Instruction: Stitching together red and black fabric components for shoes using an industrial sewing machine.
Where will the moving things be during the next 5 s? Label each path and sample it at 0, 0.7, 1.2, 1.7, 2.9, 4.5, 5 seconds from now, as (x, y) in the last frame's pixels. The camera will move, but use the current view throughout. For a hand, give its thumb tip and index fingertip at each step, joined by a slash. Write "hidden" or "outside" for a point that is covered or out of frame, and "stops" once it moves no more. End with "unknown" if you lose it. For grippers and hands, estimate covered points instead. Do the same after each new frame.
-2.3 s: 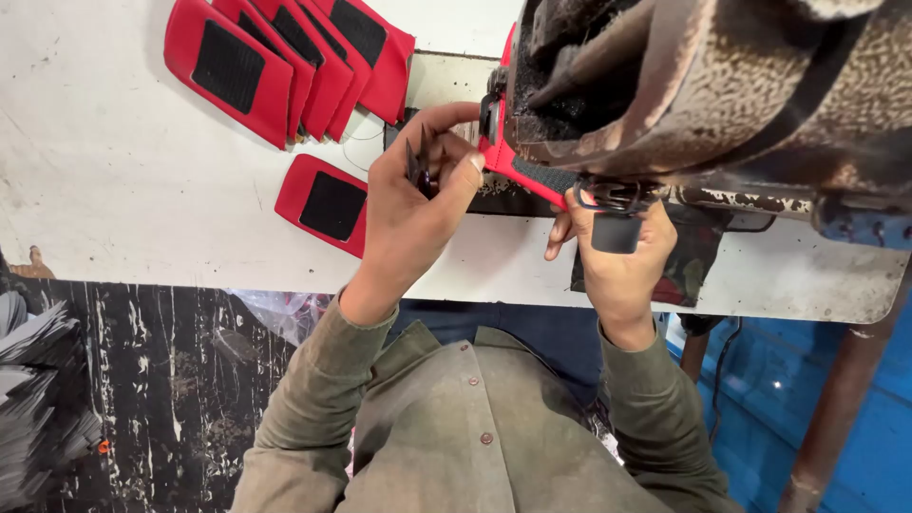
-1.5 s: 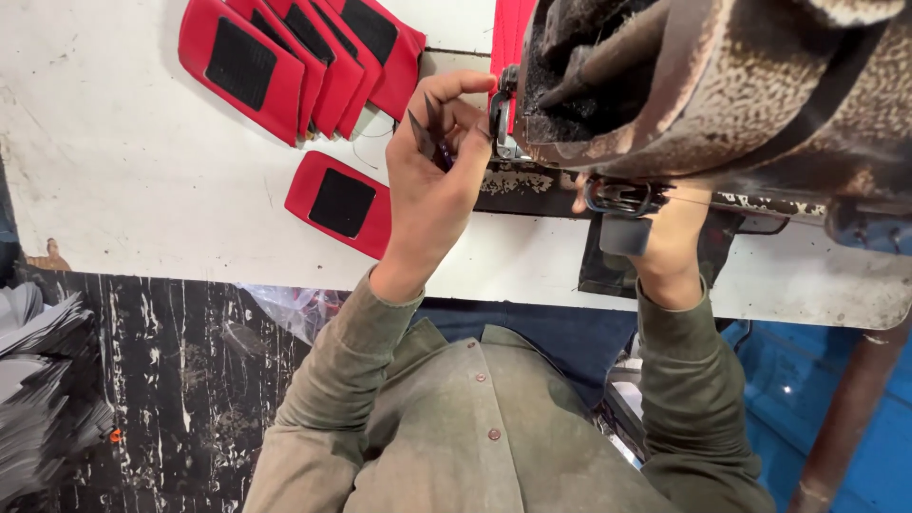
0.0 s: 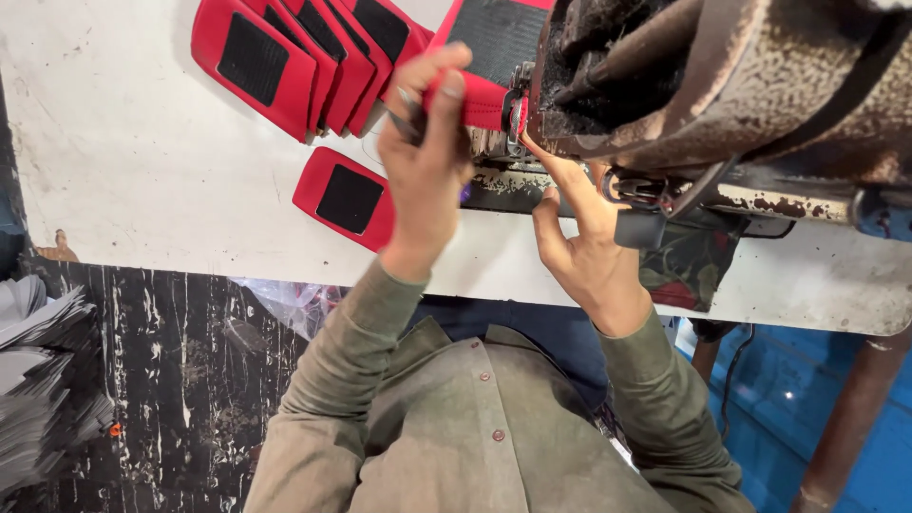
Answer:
red fabric shoe piece with black patch: (487, 50) (432, 142) (433, 142) (445, 154) (450, 77) (388, 39) (442, 6)
red fabric shoe piece with black patch: (348, 200) (348, 200) (348, 200) (348, 200) (348, 200) (348, 200) (352, 241)
thread snips with purple handle: (413, 121) (414, 228) (423, 228) (436, 241) (449, 167) (327, 37) (283, 227)
left hand: (452, 87)/(460, 60) (465, 208)/(465, 175) (471, 204)/(467, 170) (484, 213)/(478, 181) (505, 139)/(506, 103) outside/(349, 13) (350, 228)/(278, 209)
right hand: (553, 196)/(528, 137) (550, 198)/(529, 131) (554, 206)/(522, 133) (562, 208)/(531, 133) (658, 249)/(679, 199) outside/(906, 295) (621, 314)/(609, 317)

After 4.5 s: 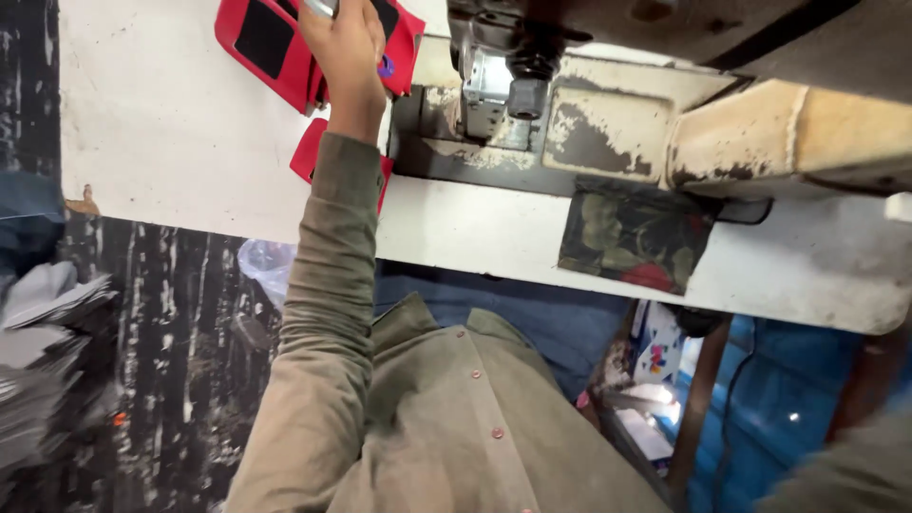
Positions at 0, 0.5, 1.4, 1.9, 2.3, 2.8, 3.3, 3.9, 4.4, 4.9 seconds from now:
red fabric shoe piece with black patch: (388, 31) (433, 4) (433, 4) (433, 4) (433, 4) (433, 4) (433, 4) outside outside outside
red fabric shoe piece with black patch: (316, 160) (342, 187) (363, 1) outside outside outside outside outside stops
thread snips with purple handle: (331, 11) (284, 173) (390, 91) (398, 90) (399, 66) (402, 53) hidden hidden outside outside
left hand: outside (342, 179)/(281, 157) (421, 66)/(413, 44) (434, 57)/(438, 31) (430, 29)/(440, 14) (428, 6)/outside (416, 9)/(438, 0) outside outside unknown
right hand: outside/(878, 255) (585, 253)/(577, 262) (496, 84)/(488, 89) (480, 105)/(457, 53) (478, 94)/(450, 29) (519, 88)/(519, 71) (570, 16)/(554, 8) outside unknown

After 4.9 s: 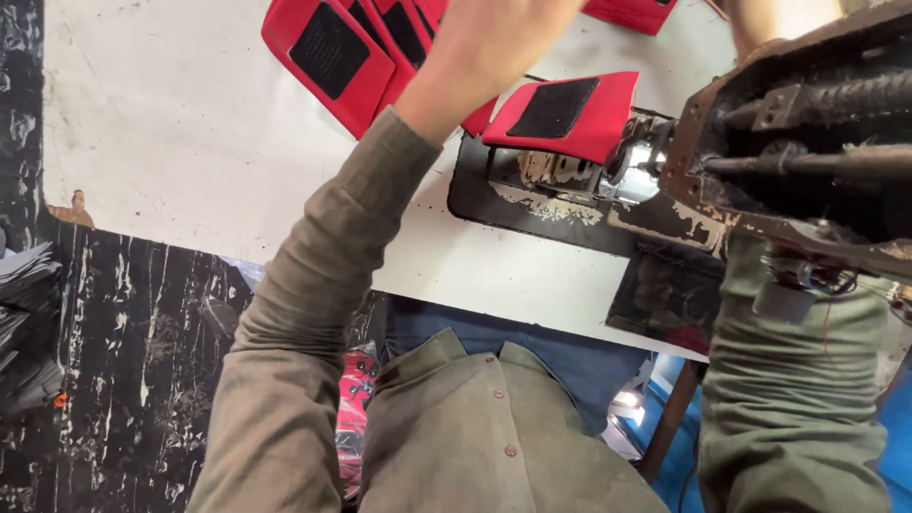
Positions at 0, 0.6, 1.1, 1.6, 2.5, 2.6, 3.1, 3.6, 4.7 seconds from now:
red fabric shoe piece with black patch: (559, 113) (589, 99) (568, 198) (572, 200) (572, 203) (560, 204) (560, 209) (556, 205) (637, 217)
thread snips with purple handle: (565, 53) (540, 49) (480, 158) (478, 162) (476, 153) (476, 154) (476, 154) (472, 148) (504, 241)
right hand: (720, 72)/(694, 69) (621, 216)/(600, 212) (593, 179)/(572, 181) (593, 182)/(573, 186) (610, 214)/(619, 198) (574, 235)/(575, 219) (551, 249)/(542, 234) (542, 245)/(534, 228) (615, 263)/(641, 234)

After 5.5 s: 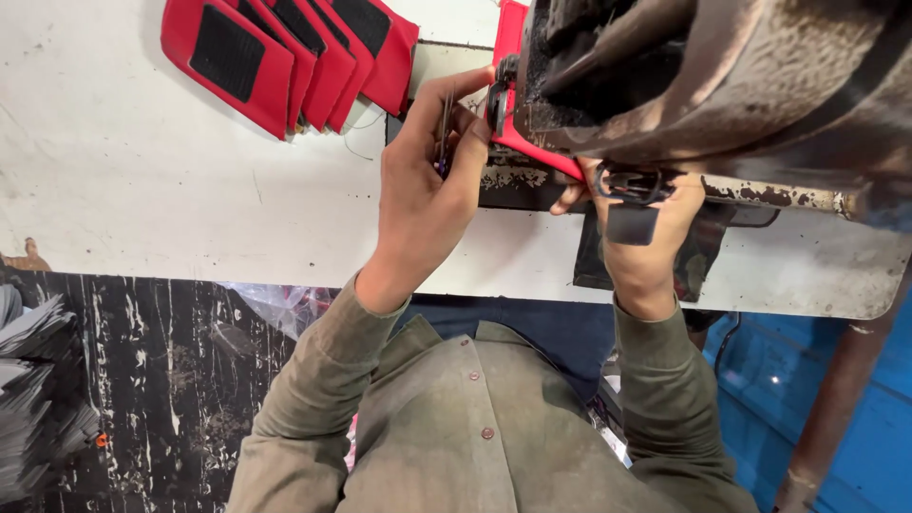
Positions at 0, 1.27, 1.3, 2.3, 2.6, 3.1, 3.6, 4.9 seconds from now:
red fabric shoe piece with black patch: (542, 148) (467, 52) (467, 53) (429, 130) (424, 141) (424, 103) (428, 94) (437, 43)
thread snips with purple handle: (443, 145) (423, 159) (425, 162) (398, 217) (412, 230) (416, 194) (424, 184) (434, 130)
left hand: (485, 126)/(489, 81) (484, 136)/(476, 111) (484, 135)/(476, 111) (450, 207)/(445, 161) (466, 208)/(458, 182) (466, 168)/(458, 136) (479, 161)/(467, 124) (486, 103)/(479, 73)
right hand: (588, 157)/(595, 152) (549, 180)/(563, 135) (544, 185)/(553, 135) (542, 197)/(517, 127) (546, 206)/(518, 131) (542, 198)/(518, 138) (547, 178)/(557, 152) (557, 212)/(566, 172)

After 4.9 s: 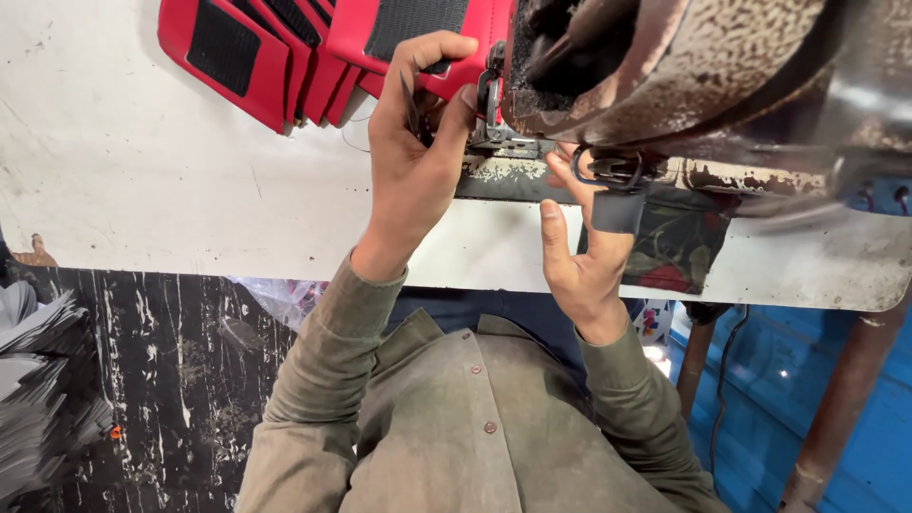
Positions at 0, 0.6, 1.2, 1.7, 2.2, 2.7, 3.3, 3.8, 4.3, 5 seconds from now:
red fabric shoe piece with black patch: (419, 29) (458, 177) (553, 190) (543, 180) (546, 156) (538, 135) (505, 14) (484, 9) (447, 33) (445, 23)
thread snips with purple handle: (419, 117) (421, 120) (424, 223) (417, 200) (420, 161) (422, 119) (432, 111) (417, 95) (432, 156) (426, 136)
left hand: (471, 88)/(462, 58) (466, 111)/(451, 103) (469, 206)/(472, 154) (465, 187)/(468, 142) (471, 152)/(473, 106) (473, 115)/(482, 63) (480, 94)/(481, 57) (471, 69)/(468, 30) (474, 112)/(465, 101) (471, 95)/(464, 84)
right hand: (546, 199)/(554, 158) (559, 253)/(566, 160) (577, 235)/(620, 188) (564, 229)/(584, 188) (579, 189)/(599, 162) (597, 165)/(605, 145) (647, 119)/(610, 117) (621, 135)/(625, 111) (527, 165)/(507, 111) (528, 170)/(503, 106)

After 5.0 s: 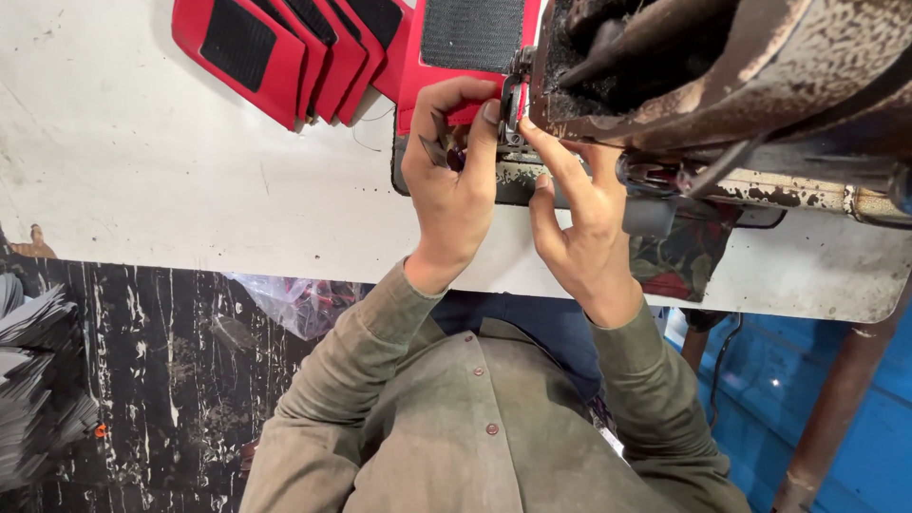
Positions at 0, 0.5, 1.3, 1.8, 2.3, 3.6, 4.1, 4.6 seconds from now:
red fabric shoe piece with black patch: (469, 37) (488, 36) (428, 133) (432, 129) (439, 134) (446, 52) (447, 39) (391, 14)
thread snips with purple handle: (445, 148) (385, 99) (411, 218) (419, 212) (435, 215) (452, 151) (443, 127) (423, 104)
left hand: (492, 110)/(485, 98) (430, 62)/(432, 30) (470, 194)/(458, 165) (465, 187)/(459, 154) (483, 193)/(479, 147) (493, 113)/(501, 80) (486, 96)/(501, 67) (477, 77)/(478, 70)
right hand: (545, 185)/(525, 122) (554, 191)/(529, 123) (552, 196)/(521, 124) (555, 198)/(523, 123) (571, 198)/(564, 145) (718, 241)/(740, 205) (876, 291)/(907, 252) outside

